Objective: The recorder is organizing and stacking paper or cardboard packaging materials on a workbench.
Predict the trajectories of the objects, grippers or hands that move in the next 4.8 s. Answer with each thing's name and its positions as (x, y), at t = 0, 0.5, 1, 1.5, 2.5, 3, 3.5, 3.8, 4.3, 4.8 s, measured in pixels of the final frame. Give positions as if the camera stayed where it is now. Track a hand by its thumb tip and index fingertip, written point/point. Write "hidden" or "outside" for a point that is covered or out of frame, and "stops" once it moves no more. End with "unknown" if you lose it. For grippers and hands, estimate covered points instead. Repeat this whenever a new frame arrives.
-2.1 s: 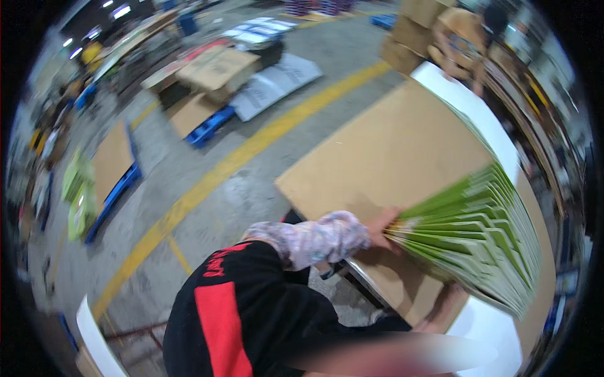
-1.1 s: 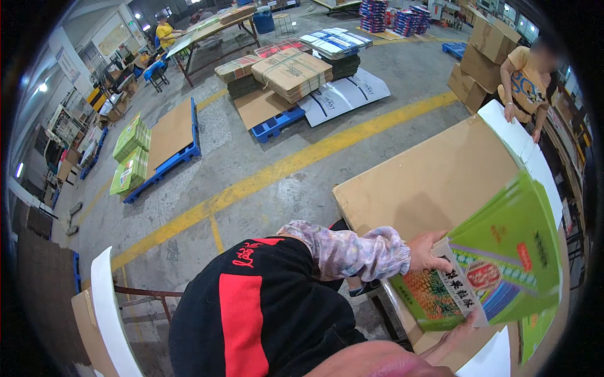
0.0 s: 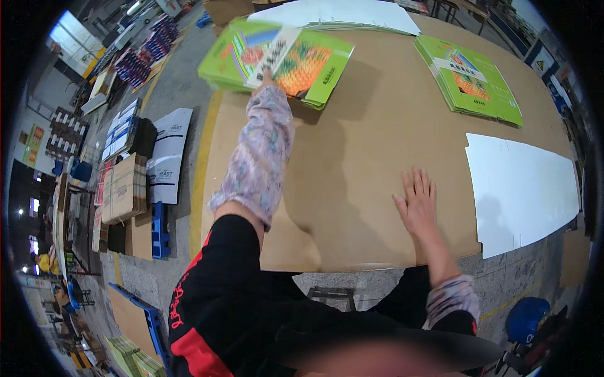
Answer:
stack of folded green pineapple cartons: (276, 64) (338, 70) (317, 78) (317, 78) (314, 63) (319, 64) stops
green and white carton blank: (519, 191) (519, 191) (519, 191) (519, 191) (519, 191) (519, 191) (519, 191) (541, 260) (417, 275) (383, 245)
left hand: (265, 71)/(269, 83) (314, 88)/(321, 99) (301, 251)/(293, 224) (293, 161)/(274, 145) (295, 132)/(283, 121) (289, 133)/(279, 123) (301, 181)/(292, 163) (305, 224)/(301, 204) (339, 203)/(332, 174) (384, 206)/(375, 178)
right hand: (402, 192)/(411, 167) (417, 202)/(431, 183) (481, 265)/(503, 240) (401, 174)/(435, 150) (333, 76)/(328, 63) (466, 199)/(490, 172) (462, 262)/(488, 242) (488, 261)/(490, 254) (440, 274)/(439, 259) (404, 269)/(401, 257)

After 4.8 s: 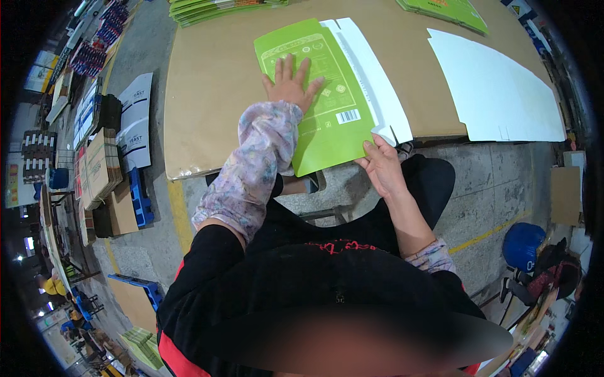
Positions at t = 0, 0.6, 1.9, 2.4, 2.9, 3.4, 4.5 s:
green and white carton blank: (326, 94) (327, 115) (318, 104) (320, 100) (318, 107) (331, 81) (395, 88)
green and white carton blank: (498, 90) (498, 90) (498, 90) (498, 90) (498, 90) (498, 90) (432, 74)
left hand: (323, 85)/(307, 62) (328, 116)/(339, 96) (351, 93)/(356, 73) (359, 64)/(353, 44) (341, 81)/(335, 57) (348, 95)/(347, 68) (343, 107)/(344, 84)
right hand: (367, 141)/(359, 132) (399, 129)/(398, 126) (340, 153)/(358, 112) (352, 136)/(356, 104) (347, 50)/(346, 32) (353, 153)/(348, 128) (480, 102)/(472, 84)

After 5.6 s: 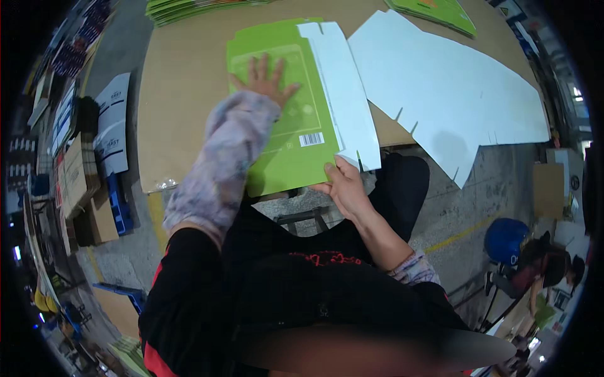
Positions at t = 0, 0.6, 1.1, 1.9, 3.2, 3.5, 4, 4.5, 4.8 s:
green and white carton blank: (300, 106) (304, 106) (296, 107) hidden (269, 198) stops
green and white carton blank: (425, 90) (425, 90) (425, 90) (435, 95) (313, 89) (284, 113) (285, 115) (271, 118) (274, 125)
left hand: (287, 94)/(278, 63) (312, 102)/(314, 79) (321, 100)/(329, 79) unknown
right hand: (333, 162)/(321, 156) (371, 94)/(362, 97) (303, 130)/(326, 91) (434, 144)/(430, 124) (339, 150)/(330, 137) (295, 175)/(281, 171) (352, 98)/(356, 96) (300, 133)/(313, 96) (304, 172)/(315, 128)

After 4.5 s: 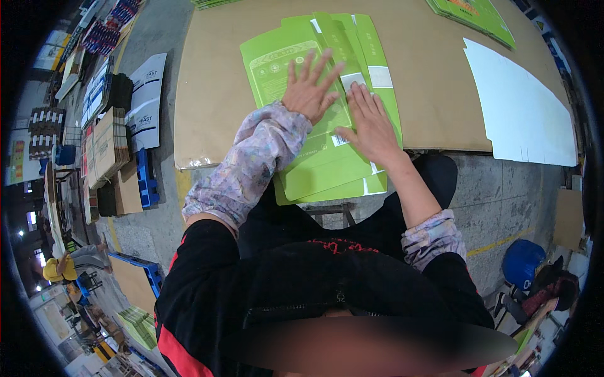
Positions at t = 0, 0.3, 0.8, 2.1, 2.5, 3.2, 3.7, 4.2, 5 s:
green and white carton blank: (310, 108) (311, 116) (325, 115) (312, 118) (317, 114) (316, 187) stops
green and white carton blank: (519, 108) (519, 108) (519, 108) (518, 99) (435, 18) (277, 67) (306, 88) (312, 90) (305, 94)
left hand: (339, 94)/(339, 64) (338, 59)/(334, 38) (338, 63)/(327, 38) (341, 65)/(324, 46) (349, 65)/(333, 44) (222, 48)/(200, 38) (276, 75)/(265, 56) (325, 102)/(333, 78) (335, 72)/(342, 53)
right hand: (337, 127)/(353, 89) (337, 166)/(353, 122) (476, 149)/(487, 127) (505, 125)/(502, 123) (518, 110)/(509, 95) (370, 127)/(363, 119) (349, 157)/(344, 146) (397, 87)/(400, 80) (329, 115)/(345, 76)

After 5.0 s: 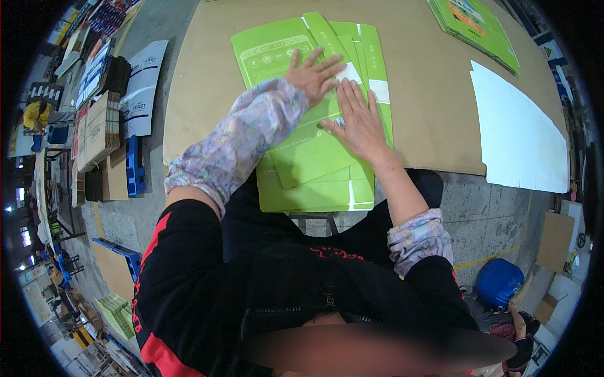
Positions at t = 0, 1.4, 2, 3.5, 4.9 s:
green and white carton blank: (316, 196) (291, 161) hidden hidden hidden
green and white carton blank: (302, 102) (336, 88) (367, 111) (380, 121) (361, 202)
green and white carton blank: (519, 132) (519, 132) (519, 132) (524, 143) (399, 116)
left hand: (335, 82)/(344, 63) (289, 64)/(266, 46) (379, 123)/(384, 82) (402, 108)/(394, 74) (370, 105)/(337, 64)
right hand: (324, 125)/(344, 88) (382, 123)/(403, 97) (398, 148)/(415, 130) (482, 172)/(486, 166) (422, 183)/(424, 169)

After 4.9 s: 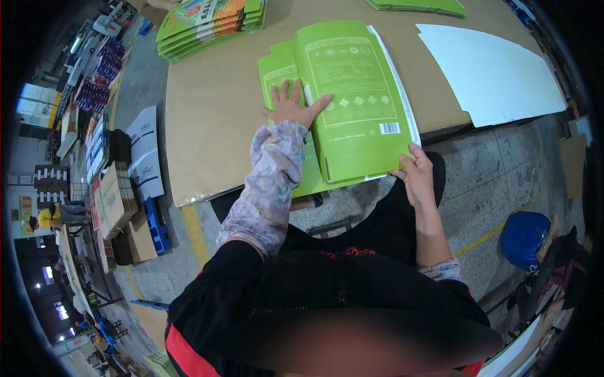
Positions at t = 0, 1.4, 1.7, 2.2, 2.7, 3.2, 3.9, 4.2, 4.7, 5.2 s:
green and white carton blank: (354, 102) (315, 108) (322, 114) (329, 111) (328, 111) (319, 118) (322, 118) (318, 123) (309, 133) (301, 141)
green and white carton blank: (491, 74) (491, 74) (491, 74) (491, 74) (491, 74) (491, 74) (491, 74) (485, 71) (468, 75) (343, 92)
left hand: (330, 104)/(293, 81) (293, 120)/(291, 110) (291, 117)/(276, 88) (358, 121)/(354, 94) unknown
right hand: (404, 154)/(404, 141) (356, 128)/(371, 99) (353, 141)/(359, 111) (363, 126)/(364, 104) (380, 102)/(381, 88) (348, 160)/(361, 124) (465, 122)/(468, 100) (469, 114)/(468, 102) (490, 105)/(481, 90) (378, 136)/(367, 99)

